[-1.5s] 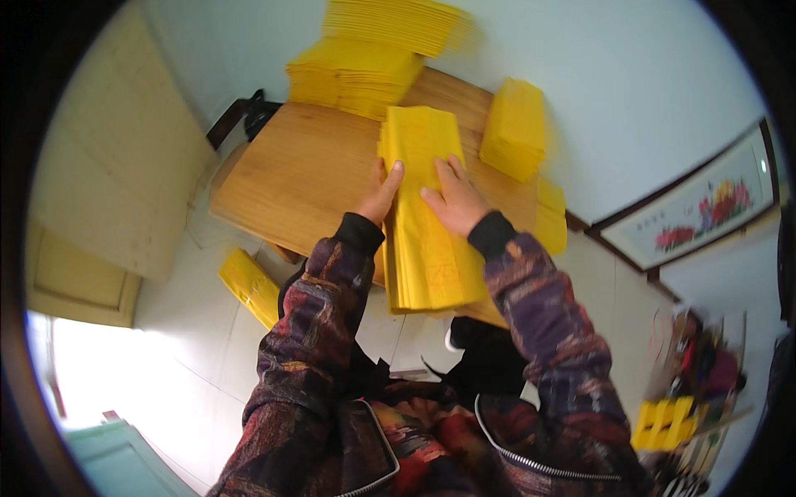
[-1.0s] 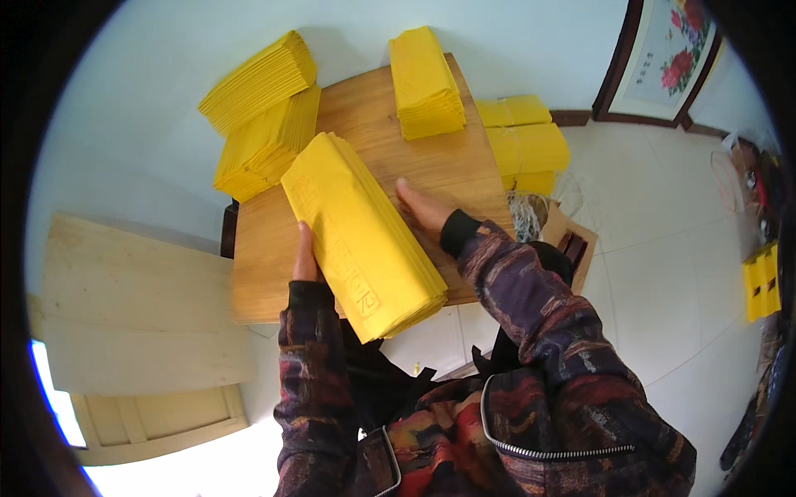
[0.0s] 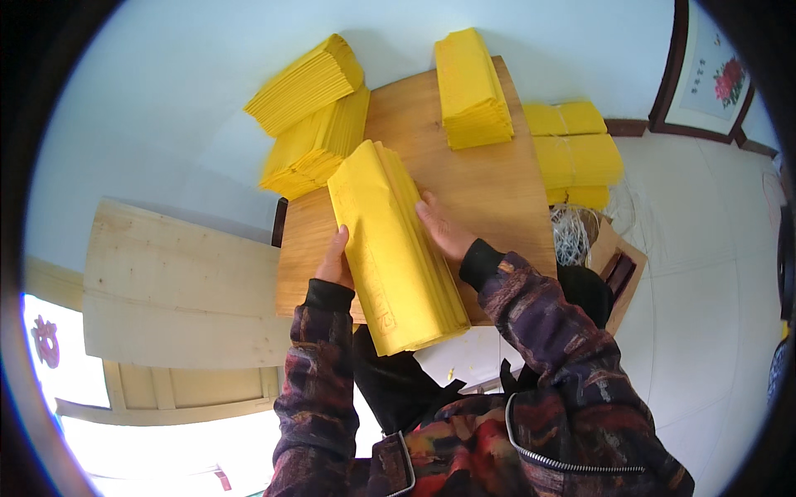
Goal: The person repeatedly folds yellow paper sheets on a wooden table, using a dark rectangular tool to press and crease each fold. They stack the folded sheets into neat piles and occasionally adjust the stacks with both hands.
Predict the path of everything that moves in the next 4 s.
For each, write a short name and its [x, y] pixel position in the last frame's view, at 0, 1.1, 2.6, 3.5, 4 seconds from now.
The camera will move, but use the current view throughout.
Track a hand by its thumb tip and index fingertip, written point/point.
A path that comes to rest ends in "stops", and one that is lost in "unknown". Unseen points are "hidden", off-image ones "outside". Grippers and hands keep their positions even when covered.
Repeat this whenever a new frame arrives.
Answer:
white plastic tying string: hidden hidden hidden [592, 223] [615, 194]
left hand: [343, 228]/[361, 219] [358, 210]/[341, 181] [404, 240]/[370, 210] [402, 240]/[375, 205] [398, 222]/[391, 179]
right hand: [416, 204]/[416, 194] [400, 184]/[397, 164] [582, 266]/[586, 265] [590, 243]/[586, 237] [621, 185]/[611, 178]

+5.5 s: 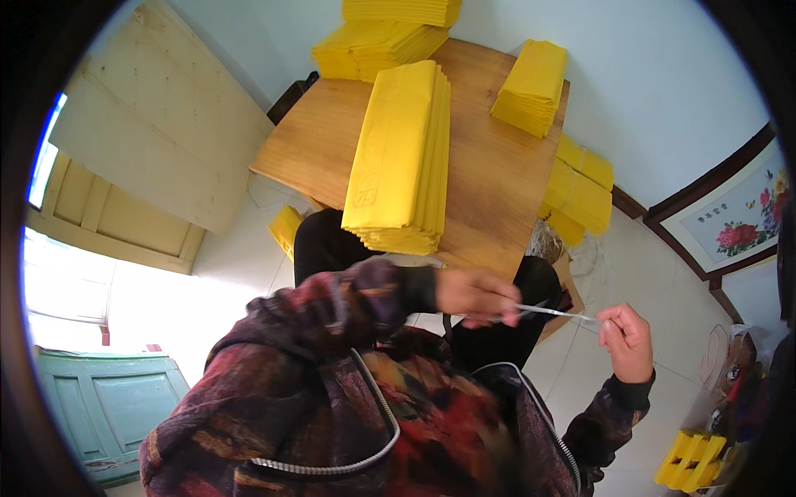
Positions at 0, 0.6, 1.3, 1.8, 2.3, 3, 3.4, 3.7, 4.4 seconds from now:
white plastic tying string: [553, 312] [419, 261] [382, 233] [356, 213] [377, 173] [388, 162] [473, 138] [468, 146] [448, 136]
left hand: [514, 310]/[507, 327] [367, 254]/[368, 262] [364, 219]/[362, 222] [346, 212]/[343, 214] [348, 162]/[345, 168] [353, 154]/[351, 161] [337, 150]/[336, 148] [389, 133]/[395, 102] [427, 137]/[427, 108]
right hand: [605, 325]/[600, 323] [478, 282]/[488, 286] [485, 231]/[490, 229] [479, 193]/[487, 192] [472, 182]/[483, 180] [521, 168]/[527, 168] [501, 154]/[510, 156] [485, 141]/[480, 150] [446, 133]/[444, 139]

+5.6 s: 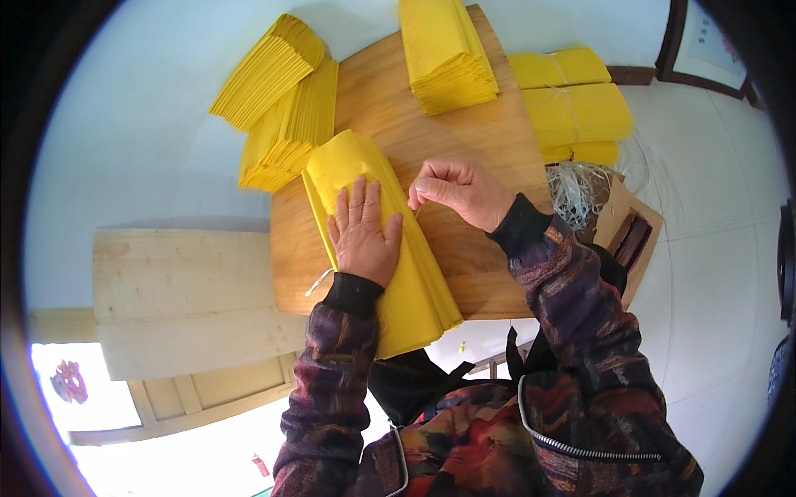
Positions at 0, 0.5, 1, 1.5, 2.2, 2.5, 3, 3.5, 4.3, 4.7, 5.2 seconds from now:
stack of folded yellow paper sheets: [379, 242] [385, 243] [392, 233] [397, 224] [405, 221] [406, 217] [405, 219] [384, 235] stops
white plastic tying string: [320, 282] [314, 292] [319, 283] [321, 280] [324, 276] [321, 278] [332, 269] [348, 258] [351, 249] [345, 210] [360, 226]
left hand: [399, 219]/[373, 186] [403, 206]/[377, 176] [411, 204]/[382, 174] [414, 203]/[385, 172] [413, 206]/[375, 165] [412, 217]/[378, 161] [406, 200]/[376, 165] [343, 266]/[345, 265] [340, 247]/[341, 249] [332, 244]/[338, 241] [354, 239]/[357, 236]
right hand: [420, 185]/[426, 201] [375, 187]/[372, 196] [395, 171]/[390, 168] [369, 186]/[371, 188] [359, 173]/[362, 179] [361, 181]/[363, 187] [373, 174]/[379, 175] [368, 203]/[374, 200] [366, 207]/[368, 203] [364, 211]/[366, 209] [361, 214]/[361, 212]

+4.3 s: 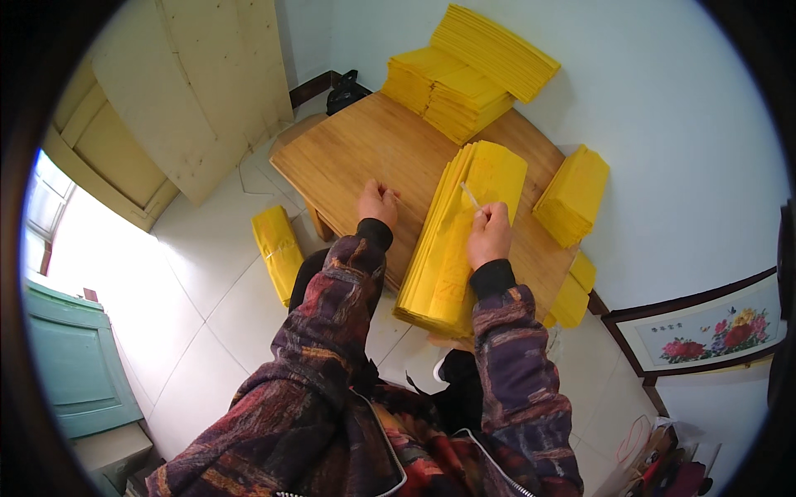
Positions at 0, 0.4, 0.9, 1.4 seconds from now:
white plastic tying string: [413, 209] [464, 195] [467, 217] [459, 199]
left hand: [390, 191]/[388, 193] [416, 192]/[422, 196] [456, 218]/[458, 219] [442, 186]/[442, 199]

